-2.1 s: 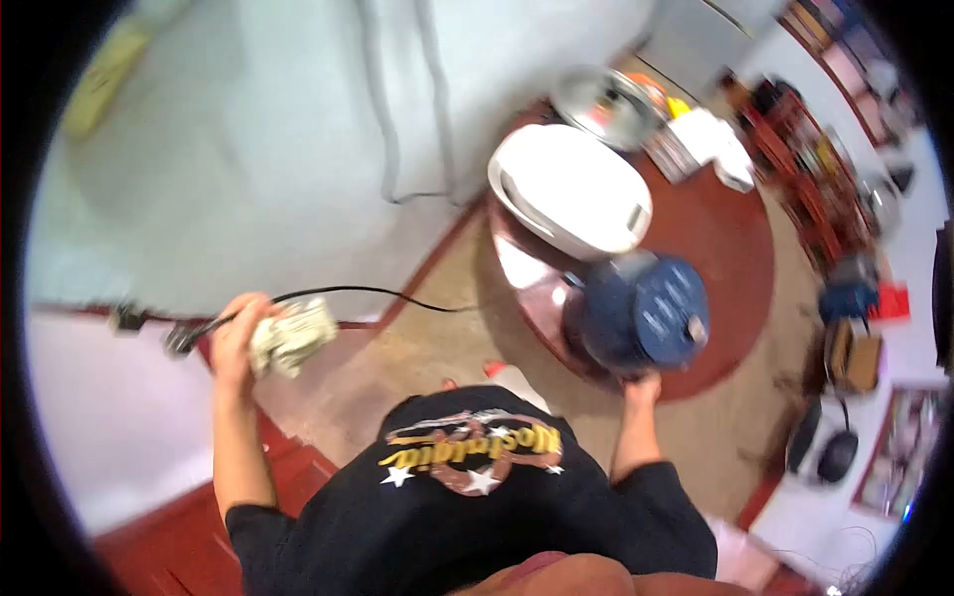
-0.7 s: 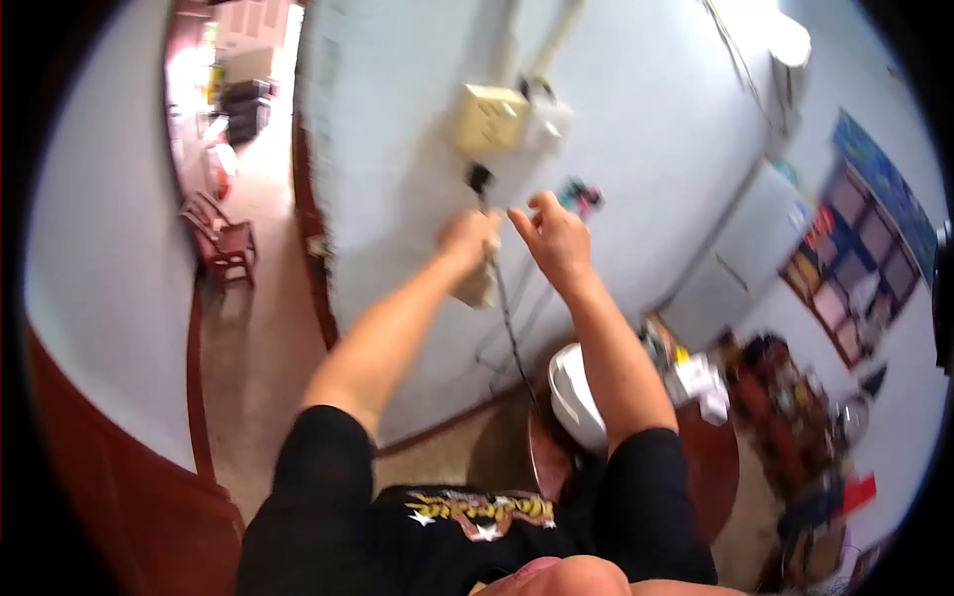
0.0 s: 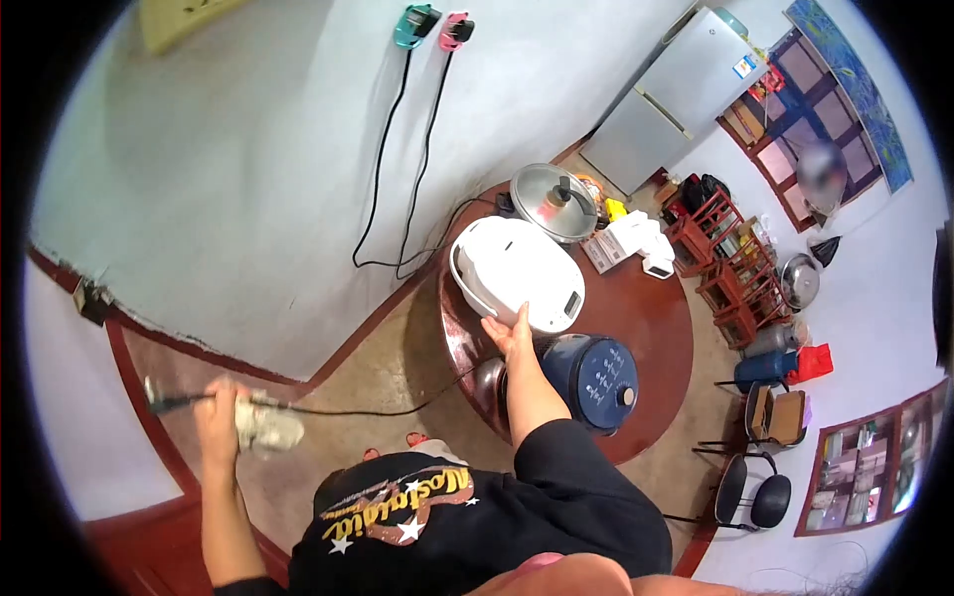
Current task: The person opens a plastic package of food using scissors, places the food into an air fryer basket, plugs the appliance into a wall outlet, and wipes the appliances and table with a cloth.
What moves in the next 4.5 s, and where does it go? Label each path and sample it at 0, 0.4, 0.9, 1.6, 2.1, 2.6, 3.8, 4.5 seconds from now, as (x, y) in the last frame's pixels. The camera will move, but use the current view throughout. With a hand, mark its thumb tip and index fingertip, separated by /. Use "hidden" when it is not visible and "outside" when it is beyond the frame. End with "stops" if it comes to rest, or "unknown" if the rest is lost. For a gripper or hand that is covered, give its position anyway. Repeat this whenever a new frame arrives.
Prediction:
dark blue air fryer: (586, 383) (586, 383) (586, 383) (569, 394) (573, 396) (564, 386) (534, 375) (534, 375)
beige wiping cloth: (268, 426) (296, 443) (331, 422) (244, 400) (268, 391) (251, 378) (165, 300) (205, 225)
black power plug with cord: (164, 401) (193, 433) (218, 407) (131, 391) (145, 371) (110, 371) hidden outside
left hand: (225, 379)/(240, 399) (248, 401)/(268, 420) (286, 379)/(302, 396) (167, 350)/(195, 361) (191, 331)/(223, 346) (157, 317)/(193, 328) (192, 124)/(187, 186) (199, 87)/(205, 104)
right hand: (525, 301)/(507, 317) (541, 289)/(523, 297) (531, 289)/(511, 300) (613, 409)/(602, 416) (618, 404)/(607, 410) (605, 404)/(596, 409) (662, 317)/(660, 323) (136, 30)/outside

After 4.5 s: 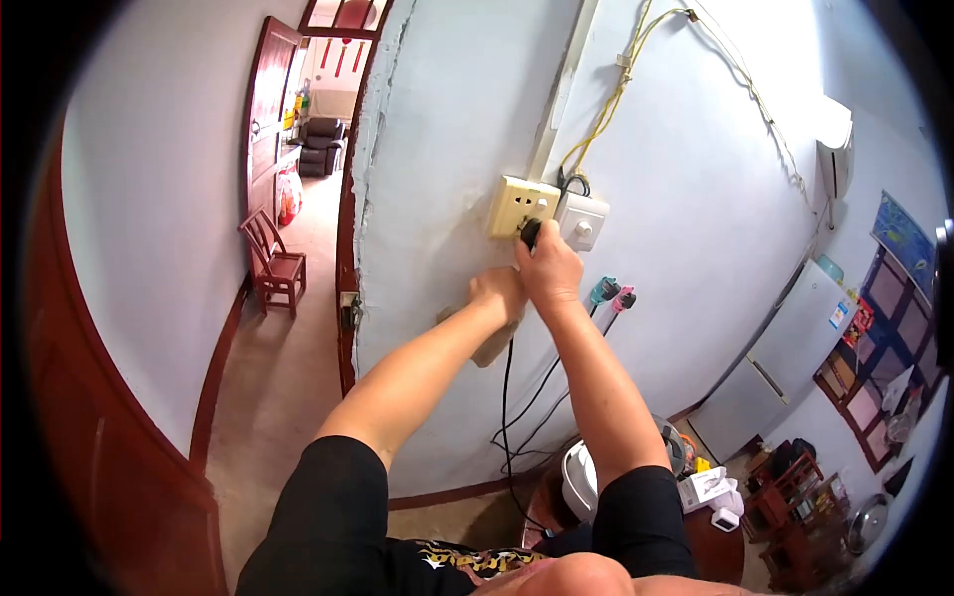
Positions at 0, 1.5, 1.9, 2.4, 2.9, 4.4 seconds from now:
white rice cooker: (581, 480) (614, 481) (617, 489) (628, 500) (623, 494) (601, 480)
beige wiping cloth: (489, 343) (511, 490) (543, 451) (555, 476) (507, 483) hidden
left hand: (522, 286)/(514, 293) (516, 483)/(518, 479) (544, 446)/(545, 441) (560, 499)/(569, 496) (505, 479)/(506, 477) (549, 545)/(563, 522)
right hand: (516, 241)/(540, 240) (560, 461)/(562, 458) (562, 473)/(570, 466) (578, 482)/(584, 481) (605, 454)/(599, 449) (631, 587)/outside

